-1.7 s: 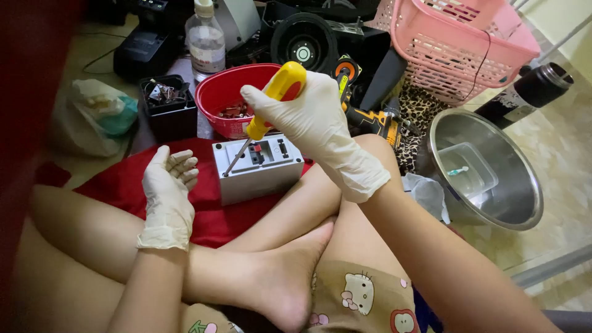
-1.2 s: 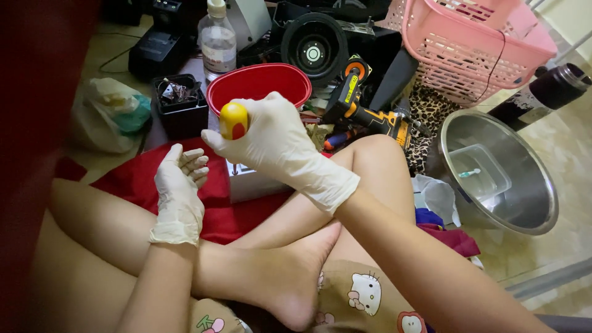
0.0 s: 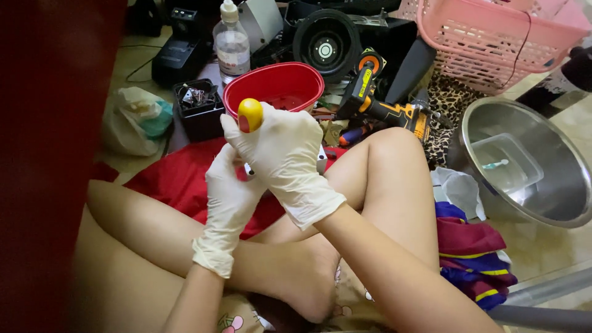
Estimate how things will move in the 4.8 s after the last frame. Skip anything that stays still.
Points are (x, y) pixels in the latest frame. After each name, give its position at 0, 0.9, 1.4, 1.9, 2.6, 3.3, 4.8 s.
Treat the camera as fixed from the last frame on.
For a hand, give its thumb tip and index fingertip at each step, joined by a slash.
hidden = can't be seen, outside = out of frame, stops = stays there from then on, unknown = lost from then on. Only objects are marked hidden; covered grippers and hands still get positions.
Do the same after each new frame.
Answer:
yellow and red screwdriver: (250, 117) (246, 127) (250, 132) (252, 144) hidden hidden (253, 144)
left hand: (268, 172)/(258, 148) (259, 147)/(254, 144) (270, 162)/(265, 153) (255, 147)/(262, 150) (264, 166)/(257, 161) (270, 154)/(269, 151) (267, 174)/(262, 164)
right hand: (223, 116)/(255, 132) (226, 128)/(261, 120) (242, 154)/(253, 123) (247, 155)/(249, 131) (246, 146)/(256, 131) (238, 138)/(266, 133) (249, 152)/(259, 131)

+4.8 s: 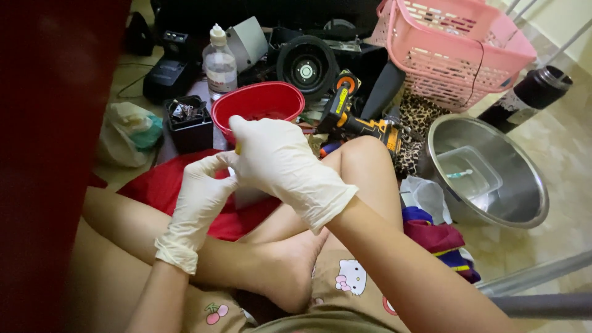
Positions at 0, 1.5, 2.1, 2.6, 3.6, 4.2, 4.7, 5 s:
left hand: (251, 175)/(247, 167) (254, 160)/(248, 149) (248, 157)/(246, 152) (250, 161)/(245, 154) (257, 158)/(247, 145) (258, 157)/(253, 154) (262, 150)/(247, 145) (261, 160)/(256, 160)
right hand: (234, 155)/(243, 137) (243, 145)/(254, 132) (231, 144)/(236, 127) (231, 148)/(234, 131) (231, 146)/(246, 138) (233, 142)/(247, 137) (238, 142)/(246, 136) (227, 156)/(230, 144)

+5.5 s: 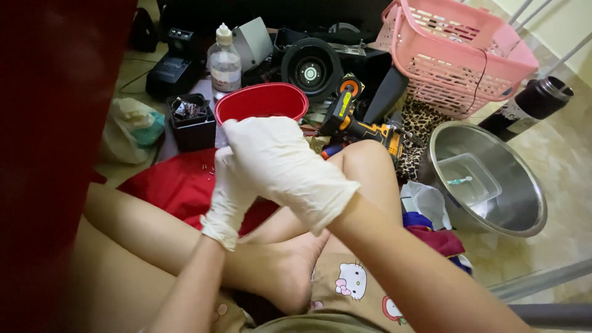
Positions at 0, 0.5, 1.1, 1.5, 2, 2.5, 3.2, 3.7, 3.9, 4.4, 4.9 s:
yellow and red screwdriver: hidden hidden (241, 138) (243, 130) (246, 120) (361, 121) (325, 115) (326, 101) (324, 99) (329, 105) (330, 118)
left hand: (267, 156)/(256, 160) (257, 140)/(251, 157) (229, 141)/(252, 150) (220, 133)/(251, 139) (278, 182)/(243, 137) (330, 115)/(320, 85) (296, 139)/(287, 155) (296, 127)/(292, 145) (299, 124)/(290, 138) (298, 130)/(295, 143) (294, 150)/(290, 142)
right hand: (233, 154)/(240, 141) (238, 144)/(249, 134) (245, 140)/(256, 137) (242, 139)/(250, 127) (231, 110)/(257, 100) (387, 92)/(394, 107) (345, 82)/(351, 99) (346, 56)/(347, 78) (348, 55)/(350, 75) (353, 63)/(358, 82) (346, 96)/(340, 94)

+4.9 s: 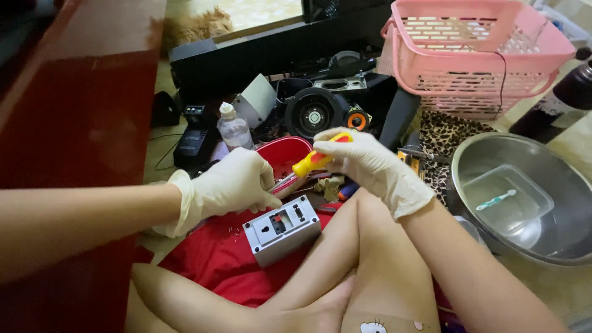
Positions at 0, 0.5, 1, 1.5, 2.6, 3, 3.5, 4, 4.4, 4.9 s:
yellow and red screwdriver: (304, 167) (339, 164) (344, 161) (347, 154) (237, 201) (233, 209) (239, 203) (226, 217) hidden hidden
small silver speaker box: (282, 229) (283, 228) (289, 223) (295, 201) (260, 216) (279, 209) stops
left hand: (272, 208)/(270, 198) (271, 247)/(245, 215) (296, 248)/(280, 213) (301, 215)/(286, 195) (276, 223)/(251, 186) (268, 215)/(243, 186) (253, 208)/(233, 191) (247, 217)/(252, 219) (243, 216)/(235, 209) (238, 217)/(239, 216)
right hand: (312, 145)/(313, 138) (349, 140)/(357, 150) (354, 135)/(362, 142) (361, 132)/(370, 138) (234, 216)/(228, 196) (228, 225)/(221, 198) (229, 217)/(238, 200) (224, 227)/(225, 214) (236, 205)/(243, 195) (236, 214)/(237, 196)

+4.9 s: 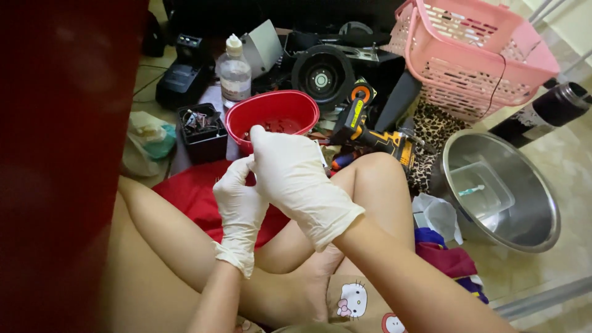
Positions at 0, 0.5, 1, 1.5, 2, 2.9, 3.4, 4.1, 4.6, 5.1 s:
yellow and red screwdriver: hidden hidden hidden hidden hidden hidden hidden (298, 167) (315, 142) (385, 162)
small silver speaker box: (322, 160) (322, 160) (322, 160) (322, 160) (322, 160) (322, 160) (322, 160) (322, 160) (299, 177) (304, 174)
left hand: (260, 168)/(264, 166) (260, 166)/(259, 165) (260, 167)/(259, 158) (263, 172)/(265, 173) (255, 171)/(259, 172) (260, 172)/(254, 171) (258, 173)/(265, 169) (273, 199)/(258, 157) (283, 212)/(267, 162) (304, 206)/(282, 154)
right hand: (259, 164)/(264, 147) (253, 154)/(263, 145) (259, 158)/(257, 145) (256, 160)/(265, 152) (256, 168)/(264, 158) (256, 149)/(267, 147) (247, 156)/(262, 145) (269, 160)/(300, 171) (323, 109)/(337, 127) (414, 160)/(411, 174)

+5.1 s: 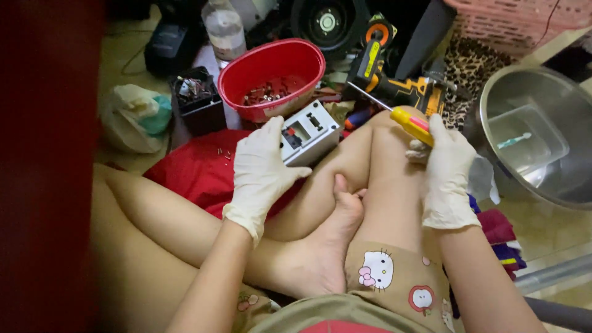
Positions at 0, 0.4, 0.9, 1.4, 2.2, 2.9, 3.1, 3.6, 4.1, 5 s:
yellow and red screwdriver: (403, 118) (390, 124) (382, 127) (381, 125) (377, 124) (376, 127) (377, 129) (386, 126) (358, 123) (358, 119)
small silver speaker box: (302, 142) (294, 147) (274, 150) (278, 144) (278, 155) stops
small screw: hidden hidden hidden hidden hidden hidden hidden hidden (257, 127) (264, 143)
left hand: (309, 175)/(281, 118) (293, 174)/(270, 145) (321, 170)/(292, 126) (329, 162)/(297, 96) (229, 156)/(227, 152) (230, 152)/(227, 151) (229, 150)/(225, 149) (212, 135)/(209, 137) (237, 107)/(258, 129) (266, 133)/(269, 158)
right hand: (440, 114)/(436, 131) (424, 115)/(422, 129) (412, 115)/(415, 128) (408, 115)/(413, 124) (404, 112)/(409, 123) (401, 116)/(407, 126) (400, 118)/(407, 128) (421, 112)/(422, 128) (409, 92)/(395, 111) (404, 84)/(401, 97)

